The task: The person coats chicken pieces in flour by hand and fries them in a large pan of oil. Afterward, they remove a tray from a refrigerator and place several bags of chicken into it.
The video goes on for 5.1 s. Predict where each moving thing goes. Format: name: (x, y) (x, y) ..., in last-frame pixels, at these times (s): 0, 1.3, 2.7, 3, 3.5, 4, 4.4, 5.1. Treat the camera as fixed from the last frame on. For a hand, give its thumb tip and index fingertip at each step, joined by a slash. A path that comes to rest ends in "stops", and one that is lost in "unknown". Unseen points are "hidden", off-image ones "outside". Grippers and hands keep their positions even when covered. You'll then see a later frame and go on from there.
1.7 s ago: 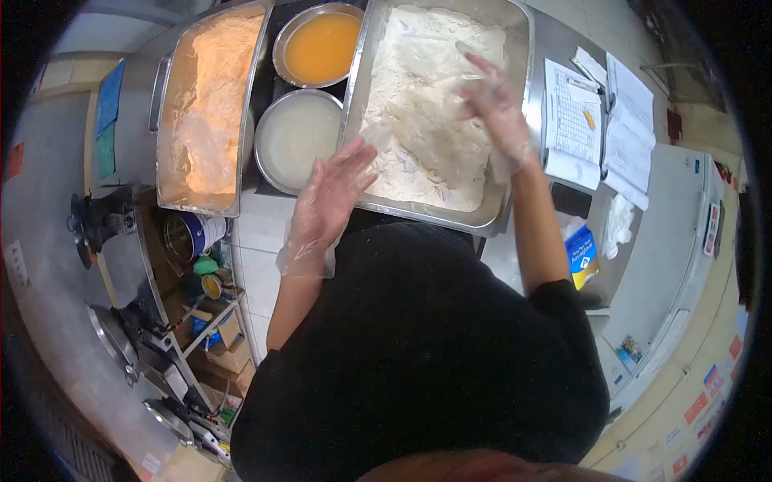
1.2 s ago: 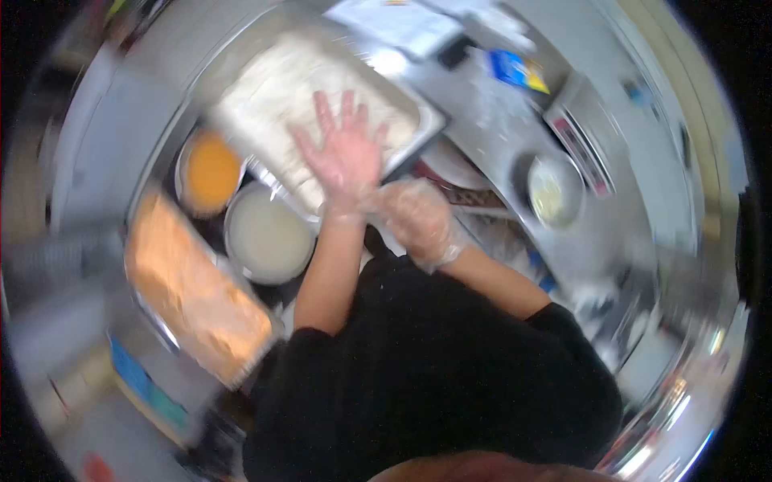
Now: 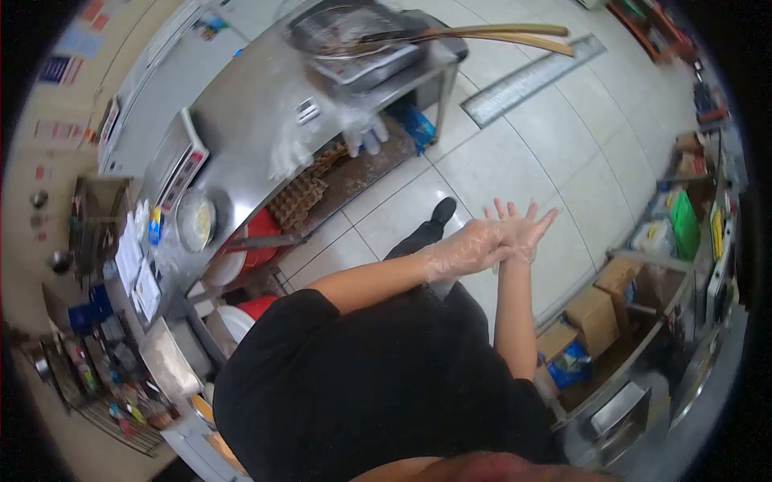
metal mesh skimmer: hidden (629, 436) (707, 369) (711, 372) (710, 381) (716, 375) (709, 390) (706, 369)
left hand: (510, 259)/(511, 246) (673, 229)/(664, 226) (690, 301)/(681, 303) (689, 296)/(679, 297) (689, 292)/(679, 292) (689, 298)/(679, 299) (688, 306)/(679, 306) (688, 306)/(679, 305)
right hand: (554, 208)/(530, 204) (612, 426)/(605, 431) (700, 376)/(698, 379) (699, 385)/(698, 385) (700, 400)/(697, 405) (699, 407)/(705, 404) (703, 402)/(699, 407) (699, 378)/(697, 381)

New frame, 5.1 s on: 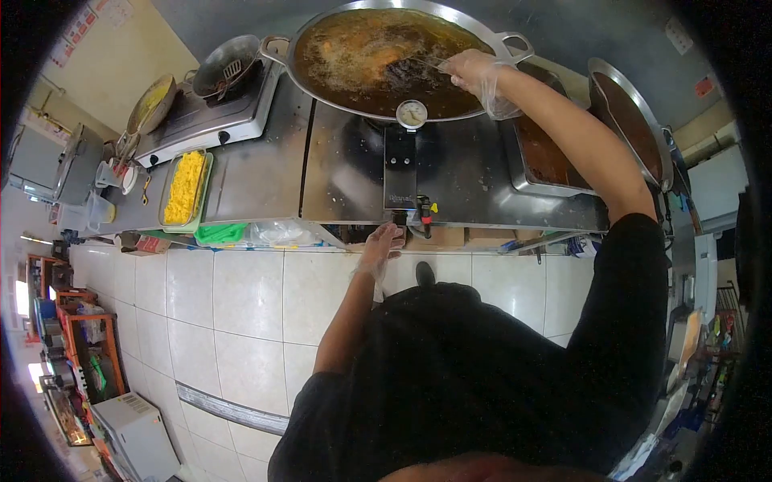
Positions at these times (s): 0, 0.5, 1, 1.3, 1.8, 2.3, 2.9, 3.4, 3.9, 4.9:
metal mesh skimmer: (420, 65) (415, 37) (409, 30) (421, 35) (475, 28) (456, 75) (404, 51) (412, 31) (412, 28) (499, 41)
fried chicken pieces: (368, 55) (368, 38) (379, 43) (368, 61) (368, 61) (368, 61) (368, 48) (374, 34) (377, 54) (377, 54)
left hand: (394, 225)/(394, 224) (394, 226)/(393, 226) (391, 228)/(395, 228) (385, 235)/(390, 236) (362, 251)/(368, 250) (358, 258)/(363, 256) (354, 261)/(361, 258) (351, 269)/(358, 265) (352, 271)/(357, 268) (344, 310)/(347, 312)
right hand: (462, 82)/(457, 75) (465, 68)/(461, 64) (492, 57)/(486, 45) (544, 72)/(516, 51) (574, 72)/(559, 51) (520, 98)/(517, 95) (456, 70)/(444, 64) (466, 56)/(464, 58) (505, 51)/(489, 36) (566, 100)/(558, 87)

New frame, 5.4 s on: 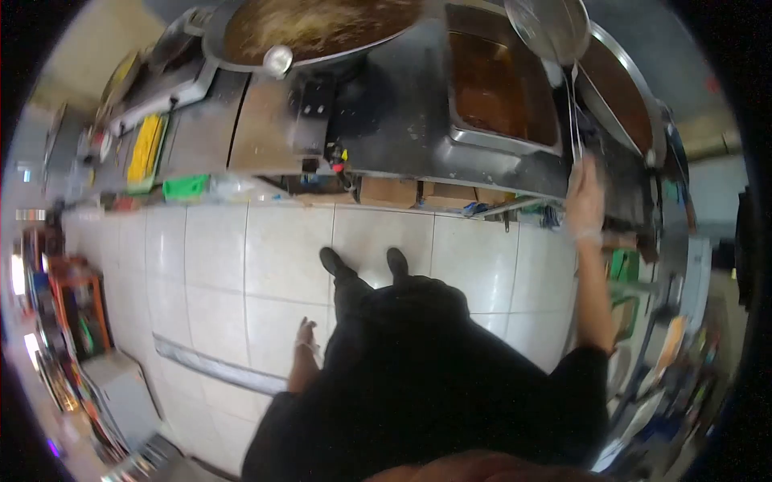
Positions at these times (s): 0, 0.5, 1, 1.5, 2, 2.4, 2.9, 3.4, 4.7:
left hand: (315, 326)/(306, 318) (319, 340)/(317, 332) (390, 457)/(383, 439) (525, 466)/(514, 455) (565, 447)/(564, 435) (592, 420)/(581, 411) (632, 413)/(625, 410) (639, 421)/(636, 422) (637, 438)/(634, 437)
right hand: (579, 166)/(582, 155) (534, 162)/(541, 148) (418, 459)/(408, 457) (501, 471)/(500, 470) (544, 469)/(540, 469) (572, 456)/(567, 456) (624, 425)/(623, 428) (634, 426)/(633, 425) (636, 456)/(638, 445)

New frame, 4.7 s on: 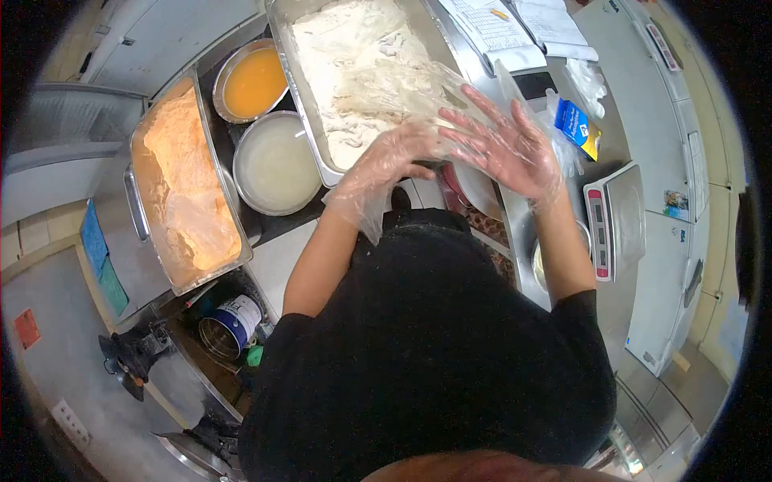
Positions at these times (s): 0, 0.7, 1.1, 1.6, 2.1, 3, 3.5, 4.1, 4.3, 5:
left hand: (428, 135)/(430, 131) (344, 63)/(350, 70) (318, 52)/(305, 43) (281, 96)/(350, 78) (245, 141)/(339, 85) (385, 136)/(418, 144) (387, 149)/(431, 165) (382, 155)/(420, 171) (378, 161)/(418, 173) (264, 184)/(279, 160)
right hand: (520, 98)/(461, 93) (516, 117)/(483, 115) (403, 111)/(403, 100) (380, 88)/(372, 87) (408, 113)/(399, 114) (406, 145)/(394, 134) (406, 147)/(400, 140) (399, 163)/(390, 154) (392, 150)/(386, 144) (421, 73)/(428, 54)

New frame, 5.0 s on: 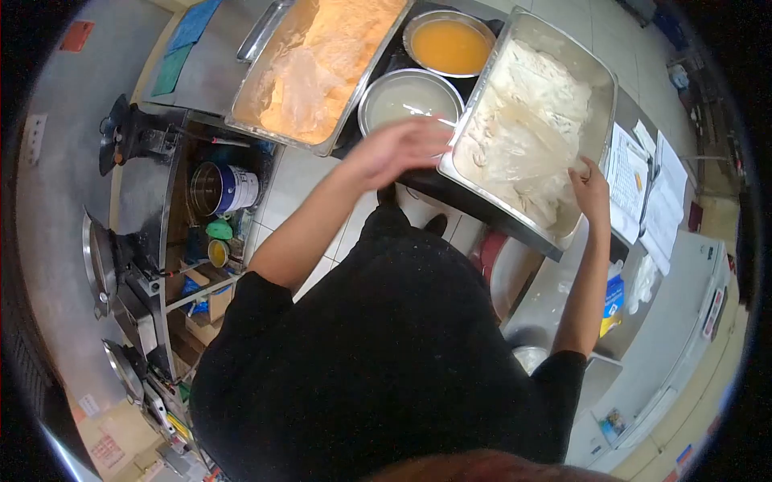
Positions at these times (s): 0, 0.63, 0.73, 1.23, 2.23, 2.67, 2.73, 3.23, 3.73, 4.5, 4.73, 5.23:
left hand: (421, 122)/(442, 119) (280, 52)/(272, 50) (267, 54)/(256, 54) (261, 75)/(261, 74) (250, 83)/(254, 75) (270, 109)/(275, 106) (269, 115)/(274, 112) (269, 147)/(273, 145) (266, 121)/(271, 120) (251, 83)/(250, 70) (208, 91)/(204, 78) (209, 94)/(229, 85)
right hand: (568, 168)/(582, 161) (383, 111)/(391, 86) (282, 112)/(295, 93) (285, 78)/(289, 83) (263, 99)/(266, 84) (302, 70)/(284, 67) (322, 73)/(310, 68) (328, 68)/(330, 56) (335, 50)/(343, 46) (273, 93)/(289, 100) (254, 78)/(263, 83) (219, 120)/(219, 116)

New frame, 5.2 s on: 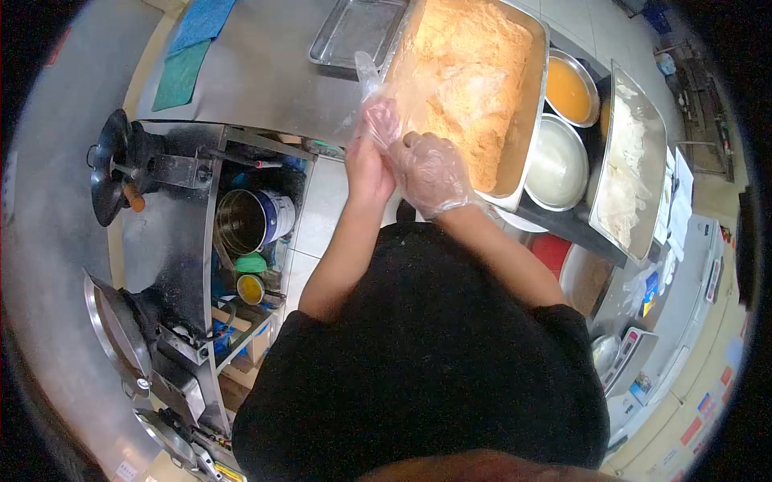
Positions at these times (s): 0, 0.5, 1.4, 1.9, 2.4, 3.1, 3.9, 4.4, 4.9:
crumpled clear plastic sheet: (468, 87) (468, 87) (477, 88) (477, 101) (493, 104) hidden hidden hidden hidden
left hand: (366, 112)/(381, 101) (339, 103)/(386, 78) (461, 75)/(445, 51) (460, 89)/(452, 92) (533, 165)/(535, 135) (366, 468)/(367, 463) outside outside outside
right hand: (401, 160)/(402, 154) (394, 182)/(395, 175) (470, 152)/(479, 156) (470, 142)/(490, 141) (531, 161)/(543, 147) (369, 471)/(372, 463) outside outside outside

